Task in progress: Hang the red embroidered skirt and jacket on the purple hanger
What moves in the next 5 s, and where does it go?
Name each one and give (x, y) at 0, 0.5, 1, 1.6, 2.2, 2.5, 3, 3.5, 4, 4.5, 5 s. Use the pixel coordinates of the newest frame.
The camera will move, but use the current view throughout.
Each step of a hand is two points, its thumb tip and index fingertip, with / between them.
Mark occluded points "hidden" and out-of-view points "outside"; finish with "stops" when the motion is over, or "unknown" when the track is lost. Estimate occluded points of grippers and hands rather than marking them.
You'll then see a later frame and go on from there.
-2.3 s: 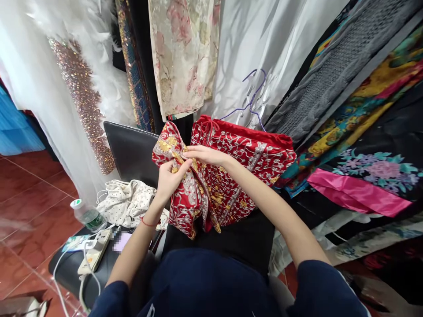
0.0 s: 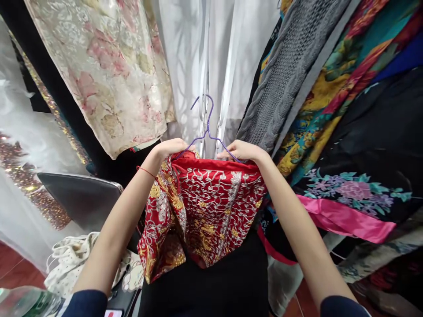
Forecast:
red and gold embroidered jacket: (163, 211) (167, 205) (167, 212) (156, 200) (148, 185) (149, 177) (153, 178) (214, 151) (214, 157) (231, 163) (210, 185)
left hand: (198, 150)/(188, 154) (210, 127)/(208, 142) (195, 162)/(193, 154) (171, 174)/(158, 169) (149, 150)/(149, 142) (164, 154)/(147, 144) (159, 151)/(157, 144) (167, 150)/(160, 153) (157, 157)/(153, 156) (188, 166)/(173, 170) (246, 174)/(239, 179)
right hand: (217, 159)/(222, 162) (214, 161)/(214, 162) (235, 149)/(241, 155) (232, 163)/(235, 163) (238, 162)/(234, 159) (243, 152)/(253, 162) (249, 166)/(253, 173) (299, 145)/(298, 153) (278, 171)/(281, 177) (315, 163)/(322, 178) (280, 194)/(266, 198)

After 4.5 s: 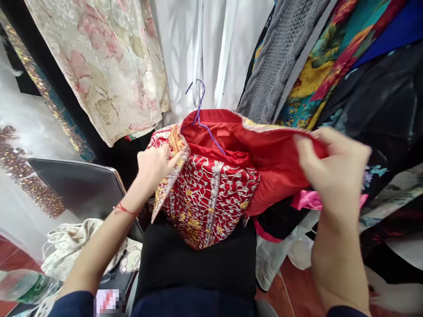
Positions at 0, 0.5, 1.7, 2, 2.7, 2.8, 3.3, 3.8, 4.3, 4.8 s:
red and gold embroidered jacket: (221, 145) (202, 170) (208, 171) (201, 181) (194, 179) (192, 179) (191, 178) (195, 177) (198, 175) (197, 171)
left hand: (181, 150)/(167, 155) (237, 159)/(230, 164) (196, 146)/(191, 155) (190, 161)/(187, 168) (186, 178)/(178, 184) (186, 179)/(179, 185) (176, 190)/(174, 193) (212, 182)/(212, 180) (212, 179)/(212, 179) (188, 200)/(188, 204)
right hand: (294, 142)/(300, 155) (265, 172)/(253, 178) (246, 133)/(251, 150) (227, 158)/(234, 164) (219, 166)/(218, 152) (222, 165)/(220, 152) (188, 157)/(193, 153) (206, 129)/(202, 131) (209, 138)/(204, 138) (213, 212)/(209, 215)

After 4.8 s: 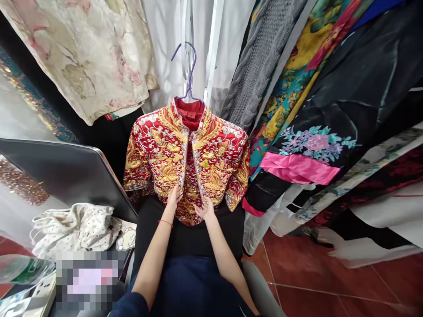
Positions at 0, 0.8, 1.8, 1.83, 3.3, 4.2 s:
left hand: (180, 182)/(181, 187) (180, 198)/(181, 194) (187, 204)/(188, 204) (187, 204)/(188, 204) (187, 205)/(188, 205) (187, 202)/(188, 202)
right hand: (205, 193)/(201, 196) (191, 198)/(189, 198) (189, 207)/(192, 204) (189, 207)/(193, 204) (193, 204)/(191, 205) (190, 207)/(192, 203)

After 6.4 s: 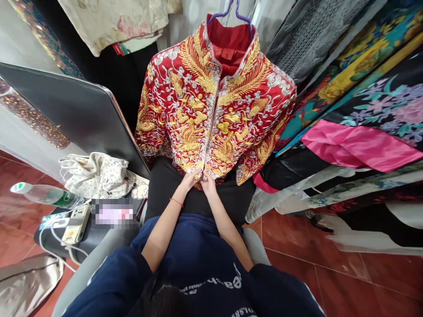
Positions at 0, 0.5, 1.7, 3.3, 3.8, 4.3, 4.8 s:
red and gold embroidered jacket: (211, 113) (212, 114) (210, 115) (207, 114) (205, 108) (204, 103) (205, 101)
left hand: (202, 168)/(201, 165) (202, 168)/(201, 164) (201, 169)/(197, 165) (196, 164)/(187, 163) (204, 128)/(205, 129) (191, 100)/(190, 103) (168, 47)/(168, 53)
right hand: (203, 171)/(205, 168) (203, 171)/(206, 167) (202, 169)/(202, 176) (210, 113)/(208, 116) (208, 101)/(205, 106) (211, 78)/(211, 96) (269, 66)/(268, 79)

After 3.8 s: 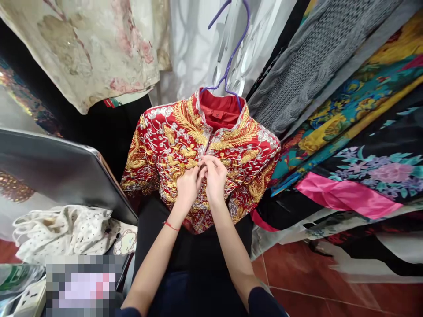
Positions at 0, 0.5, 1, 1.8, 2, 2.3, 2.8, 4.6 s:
left hand: (201, 173)/(201, 172) (188, 152)/(187, 153) (166, 110)/(165, 112) (158, 116)/(159, 125) (159, 117)/(158, 127) (162, 124)/(162, 133) (163, 128)/(163, 131) (180, 187)/(180, 197)
right hand: (206, 155)/(203, 158) (207, 133)/(208, 147) (261, 129)/(260, 137) (258, 125)/(256, 137) (254, 128)/(255, 125) (212, 142)/(208, 151) (209, 152)/(207, 166) unknown

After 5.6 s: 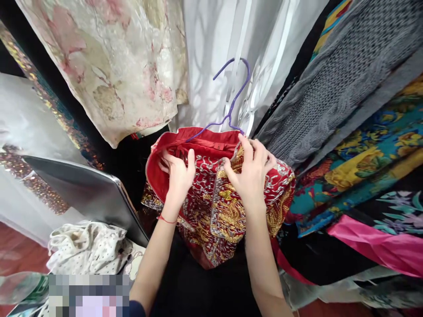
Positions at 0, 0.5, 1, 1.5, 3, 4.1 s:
red and gold embroidered jacket: (228, 189) (255, 200) (289, 210) (274, 251) outside outside
left hand: (191, 151)/(166, 144) (184, 153)/(174, 153) (183, 152)/(170, 151) (253, 243)/(254, 238) (173, 284)/(180, 254) outside/(216, 271)
right hand: (229, 158)/(238, 136) (257, 168)/(262, 155) (345, 169)/(330, 172) (290, 226)/(291, 227) outside (236, 304)/(240, 275)

